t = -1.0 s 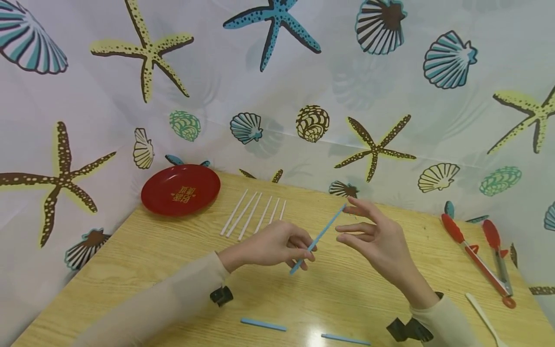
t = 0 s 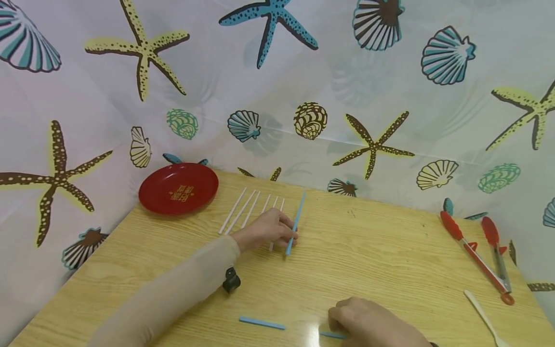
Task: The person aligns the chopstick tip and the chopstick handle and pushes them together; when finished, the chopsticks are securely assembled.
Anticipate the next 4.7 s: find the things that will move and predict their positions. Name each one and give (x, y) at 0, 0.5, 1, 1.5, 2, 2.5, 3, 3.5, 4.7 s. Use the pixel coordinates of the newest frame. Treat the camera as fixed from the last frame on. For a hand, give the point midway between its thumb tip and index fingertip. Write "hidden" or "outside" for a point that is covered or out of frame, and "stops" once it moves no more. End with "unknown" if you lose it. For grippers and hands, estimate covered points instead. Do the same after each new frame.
blue chopstick handle: (262, 323) (262, 323) (262, 323) (262, 323) (262, 323) (262, 323) (262, 323) (262, 323) (285, 243)
blue chopstick tip: (340, 336) (340, 336) (340, 336) (340, 336) (340, 336) (340, 336) (340, 336) (337, 338) (350, 262)
left hand: (280, 226) (275, 229) (269, 230) (270, 229) (274, 229) (267, 285) (255, 312) (257, 311) (278, 240)
right hand: (318, 324) (313, 323) (313, 325) (317, 323) (317, 321) (316, 319) (316, 319) (315, 319) (326, 255)

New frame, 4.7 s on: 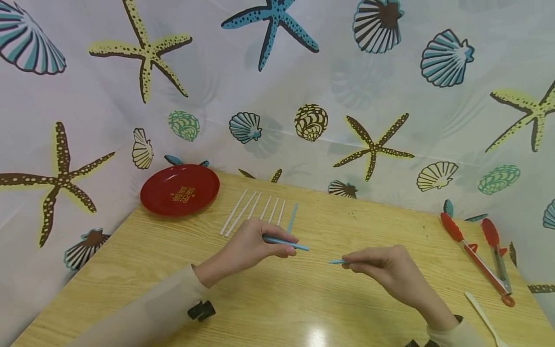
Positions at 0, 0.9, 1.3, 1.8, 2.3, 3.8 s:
blue chopstick handle: (286, 244) (298, 233) (299, 231) (299, 232) (301, 233) (312, 252)
blue chopstick tip: (351, 261) (345, 241) (345, 240) (344, 239) (343, 240) (344, 225)
left hand: (279, 240) (292, 230) (292, 227) (292, 228) (293, 230) (297, 247)
right hand: (327, 255) (323, 237) (322, 236) (321, 235) (320, 236) (318, 223)

